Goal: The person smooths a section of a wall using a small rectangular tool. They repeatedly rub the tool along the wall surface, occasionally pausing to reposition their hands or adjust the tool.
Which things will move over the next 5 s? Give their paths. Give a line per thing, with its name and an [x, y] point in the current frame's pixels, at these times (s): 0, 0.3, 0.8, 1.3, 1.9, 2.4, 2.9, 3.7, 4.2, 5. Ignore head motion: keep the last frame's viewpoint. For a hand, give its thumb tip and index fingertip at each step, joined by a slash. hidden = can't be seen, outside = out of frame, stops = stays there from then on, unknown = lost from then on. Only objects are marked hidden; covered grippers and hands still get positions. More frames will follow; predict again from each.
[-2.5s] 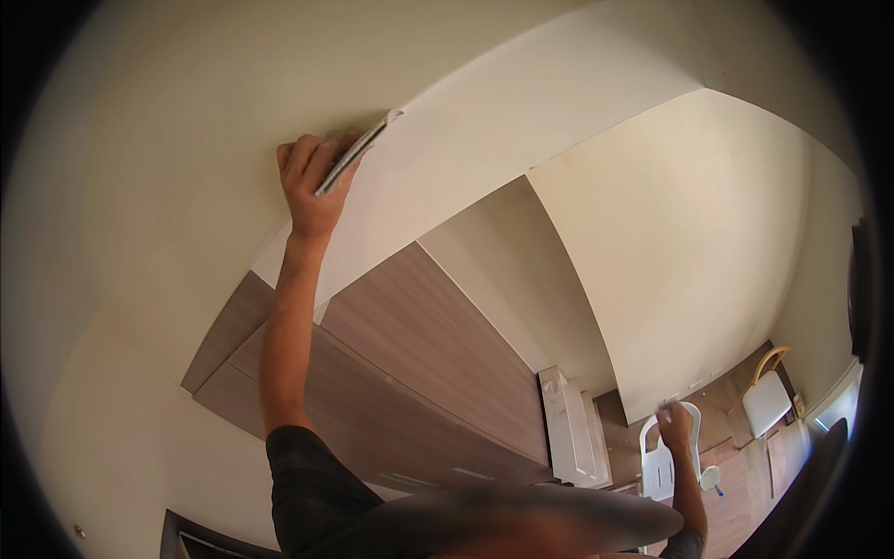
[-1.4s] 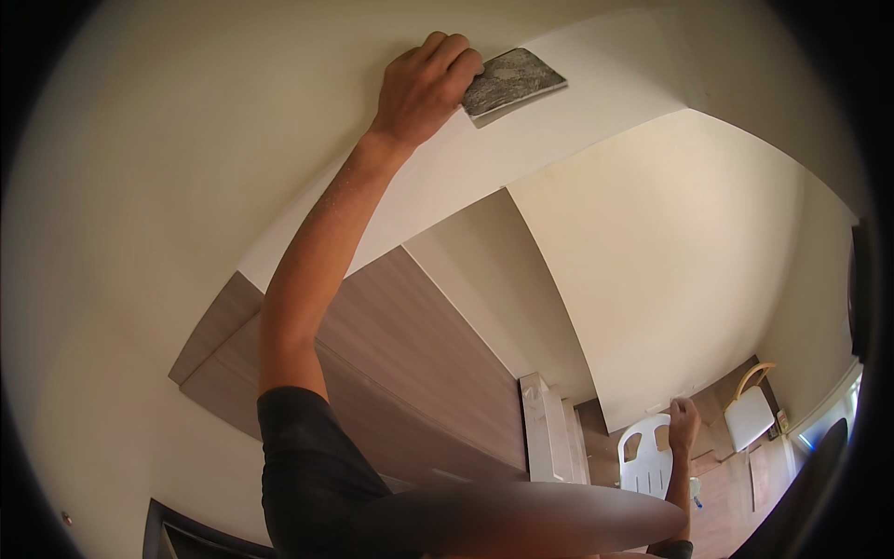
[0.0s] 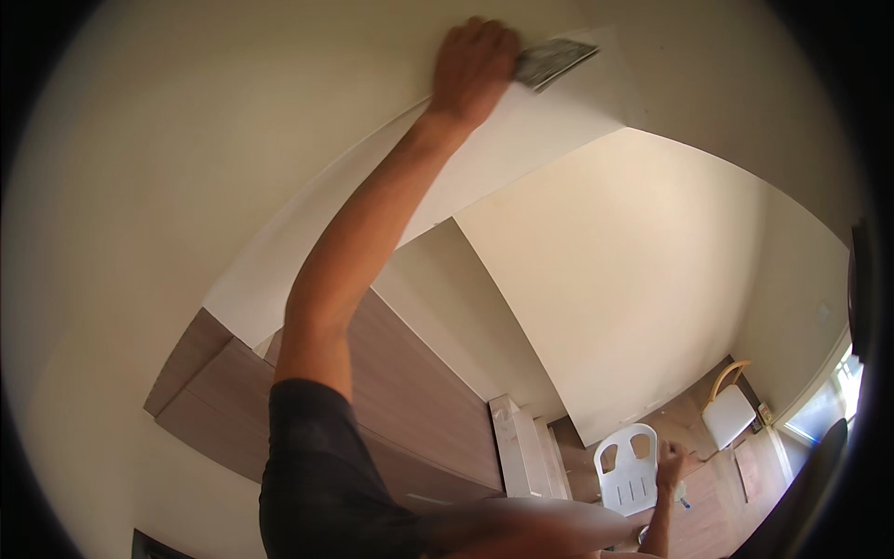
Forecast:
gray rectangular sanding pad: [552, 61] [471, 104] [296, 229] [560, 54] [500, 90] [598, 54] [604, 53] [598, 23] [599, 46] [615, 24]
left hand: [505, 59]/[506, 50] [428, 101]/[424, 91] [284, 215]/[278, 215] [513, 49]/[515, 43] [456, 81]/[457, 74] [555, 39]/[557, 39] [541, 75]/[558, 46] [317, 304]/[298, 265] [313, 302]/[288, 268] [312, 296]/[287, 263]
right hand: [663, 445]/[665, 446] [635, 427]/[638, 426] [668, 484]/[667, 489] [612, 431]/[613, 433] [643, 492]/[644, 496] [582, 248]/[614, 206] [580, 40]/[595, 39] [560, 23]/[593, 30] [566, 35]/[575, 39] [574, 30]/[605, 32]

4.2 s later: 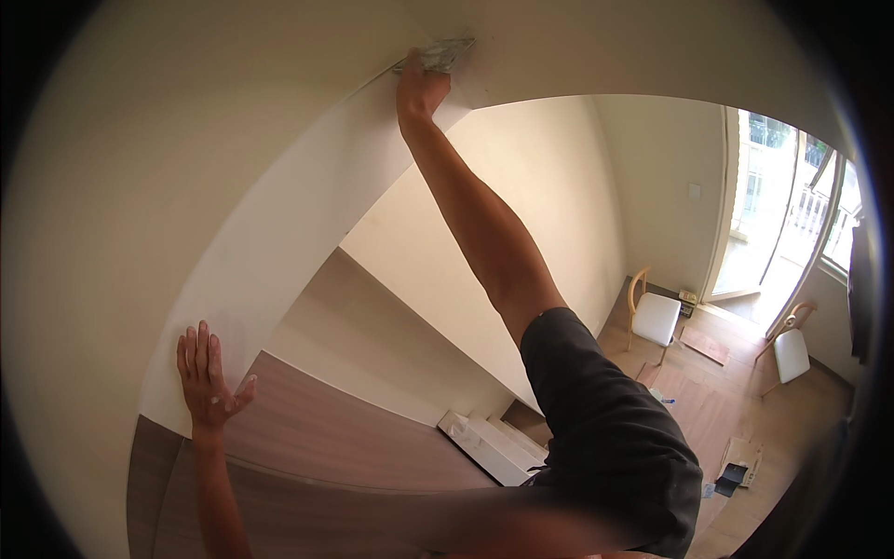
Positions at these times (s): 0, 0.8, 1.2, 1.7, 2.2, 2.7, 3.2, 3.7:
gray rectangular sanding pad: [439, 56] [448, 35] [421, 51] [329, 138] [358, 195] [381, 194] [335, 174] [320, 185]
left hand: [246, 370]/[214, 336] [244, 363]/[211, 331] [237, 365]/[203, 335] [259, 336]/[223, 289] [325, 233]/[295, 170] [296, 260]/[263, 208] [246, 326]/[208, 292] [237, 336]/[198, 304]
right hand: [412, 54]/[418, 56] [416, 48]/[440, 44] [436, 80]/[428, 38] [366, 152]/[333, 111] [372, 210]/[346, 179] [402, 194]/[362, 185] [358, 150]/[305, 178] [345, 163]/[294, 185]

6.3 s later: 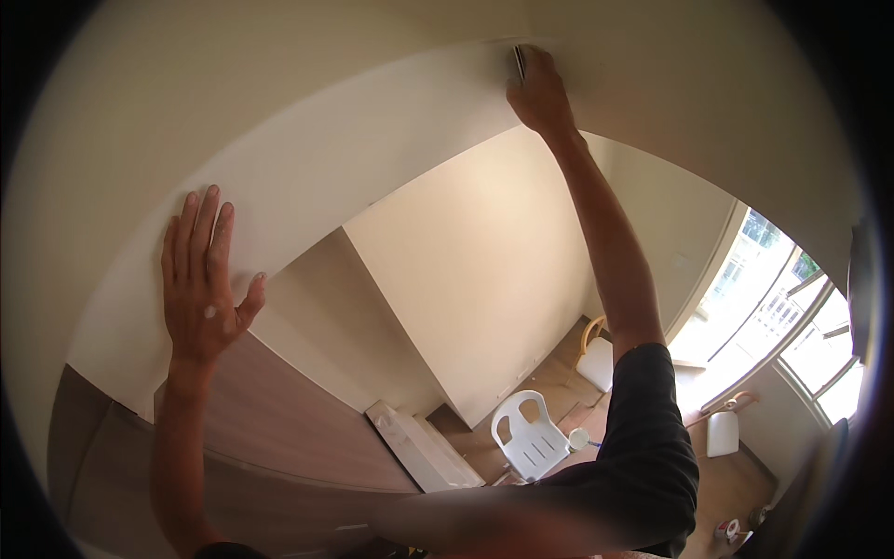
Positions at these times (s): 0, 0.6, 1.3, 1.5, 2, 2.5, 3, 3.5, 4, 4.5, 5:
gray rectangular sanding pad: [521, 64] [455, 58] [477, 47] [501, 45] [487, 47] [482, 41] [471, 49] [398, 75] [504, 52] [509, 68] [502, 54]
left hand: [250, 264]/[226, 204] [241, 258]/[212, 201] [257, 242]/[260, 186] [266, 237]/[273, 179] [264, 239]/[266, 182] [266, 243]/[265, 192] [258, 243]/[260, 191] [260, 246]/[268, 193] [266, 252]/[266, 191] [260, 256]/[265, 197] [262, 260]/[258, 203]
right hand: [508, 82]/[519, 49] [455, 87]/[474, 66] [476, 72]/[496, 55] [497, 61]/[524, 51] [487, 62]/[511, 43] [490, 62]/[517, 50] [482, 64]/[510, 39] [391, 117]/[422, 76] [484, 59]/[512, 48] [492, 72]/[521, 50] [486, 63]/[522, 44]

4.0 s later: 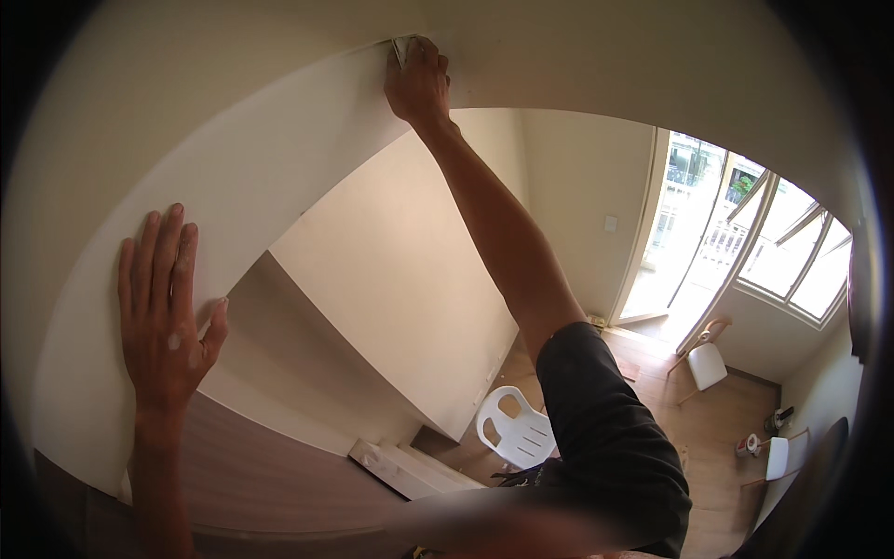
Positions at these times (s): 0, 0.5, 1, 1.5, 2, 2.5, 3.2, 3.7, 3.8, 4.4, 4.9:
gray rectangular sanding pad: [404, 50] [411, 65] [401, 54] [417, 89] [397, 135] [363, 101] [408, 86] [239, 182] [243, 174] [212, 204] [284, 170]
left hand: [198, 295]/[187, 223] [193, 302]/[187, 229] [196, 304]/[181, 239] [185, 302]/[181, 233] [192, 303]/[187, 228] [202, 298]/[189, 224] [197, 283]/[150, 207] [199, 284]/[149, 215] [195, 286]/[144, 217] [200, 285]/[138, 212] [203, 294]/[153, 225]
right hand: [386, 61]/[411, 46] [394, 73]/[419, 46] [387, 65]/[420, 41] [406, 106]/[431, 74] [394, 166]/[411, 112] [367, 129]/[366, 80] [411, 104]/[409, 67] [267, 201]/[213, 186] [276, 184]/[208, 185] [253, 187]/[170, 221] [339, 160]/[263, 158]

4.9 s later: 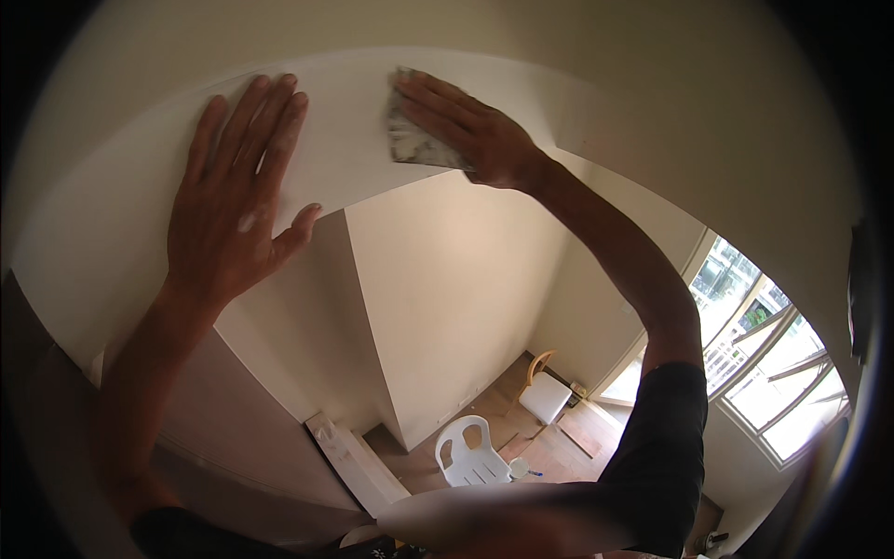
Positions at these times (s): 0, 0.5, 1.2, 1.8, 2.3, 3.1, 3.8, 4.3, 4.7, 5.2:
gray rectangular sanding pad: [422, 126] [505, 112] [571, 108] [550, 93] [326, 112] [421, 104] [259, 163] [284, 230] [533, 137] [504, 141]
left hand: [301, 198]/[300, 96] [292, 189]/[290, 91] [299, 184]/[303, 83] [308, 181]/[317, 83] [290, 183]/[289, 90] [163, 238]/[101, 177] [188, 283]/[126, 213] [334, 158]/[342, 66] [341, 146]/[375, 63] [220, 279]/[194, 211]
right hand: [470, 144]/[417, 103] [515, 121]/[530, 85] [561, 108]/[577, 87] [545, 97]/[559, 68] [361, 156]/[347, 86] [438, 108]/[374, 84] [291, 182]/[236, 136] [323, 241]/[290, 193] [501, 153]/[534, 120] [504, 160]/[525, 128]

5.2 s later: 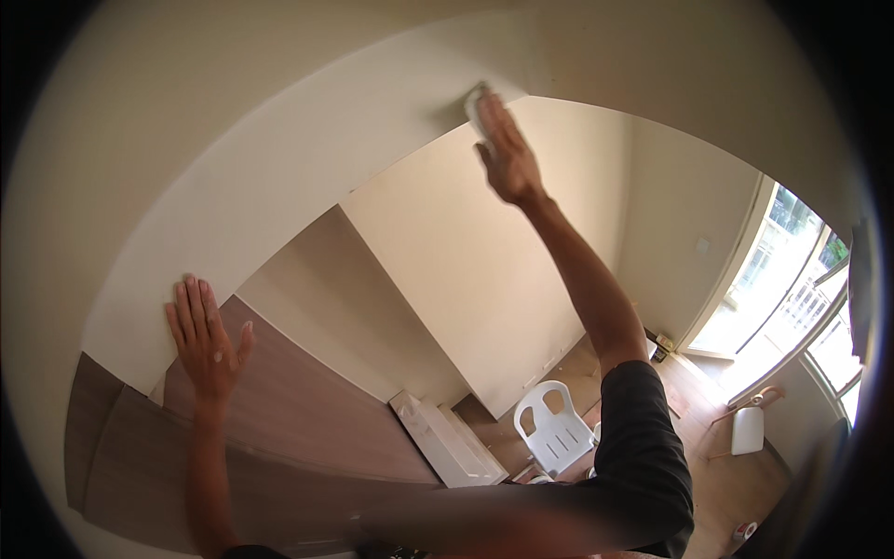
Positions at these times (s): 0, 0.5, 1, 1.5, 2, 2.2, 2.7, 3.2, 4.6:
gray rectangular sanding pad: [481, 113] [215, 296] [182, 332] [185, 334] [524, 295] [569, 397] [620, 507] [588, 492] [552, 417]
left hand: [241, 318]/[200, 282] [218, 392]/[164, 379] [190, 386]/[138, 394] [190, 386]/[137, 393] [226, 341]/[165, 326] [223, 333]/[164, 326] [336, 433]/[307, 397] [460, 501]/[466, 502] [435, 550]/[421, 552]
right hand: [488, 133]/[498, 93] [244, 302]/[198, 319] [214, 329]/[181, 356] [214, 328]/[179, 354] [523, 318]/[527, 292] [581, 394]/[576, 388] [626, 504]/[626, 504] [590, 504]/[590, 496] [539, 447]/[540, 450]

